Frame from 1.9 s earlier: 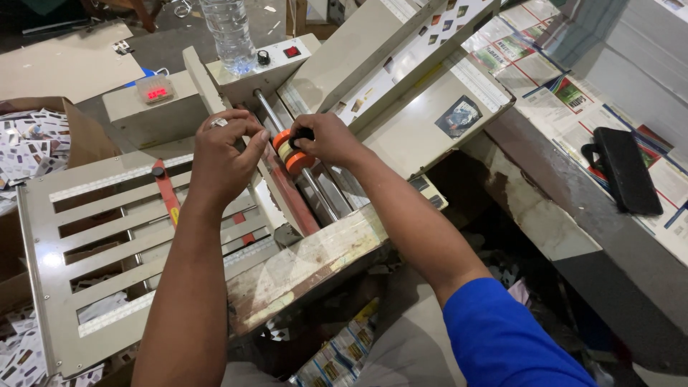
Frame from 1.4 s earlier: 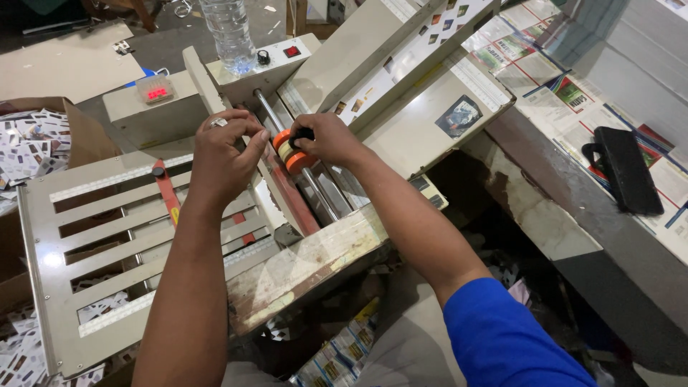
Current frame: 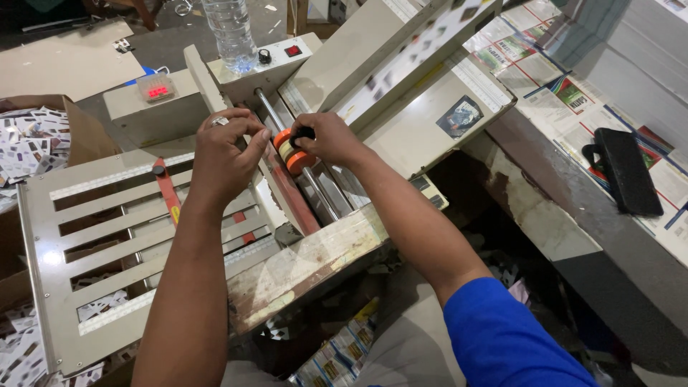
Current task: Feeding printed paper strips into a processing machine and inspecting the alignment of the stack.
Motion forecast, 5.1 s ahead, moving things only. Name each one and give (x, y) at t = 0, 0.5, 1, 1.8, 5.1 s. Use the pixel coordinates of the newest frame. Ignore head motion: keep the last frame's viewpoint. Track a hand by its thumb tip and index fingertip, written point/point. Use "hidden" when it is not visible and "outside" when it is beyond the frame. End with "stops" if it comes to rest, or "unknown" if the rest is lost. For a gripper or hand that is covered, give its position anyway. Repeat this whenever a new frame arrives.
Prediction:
small black object: (303, 134) (302, 134) (300, 123) (550, 141) (530, 196)
right hand: (299, 145)/(294, 136) (299, 144)/(294, 136) (295, 131)/(292, 115) (545, 145)/(557, 133) unknown

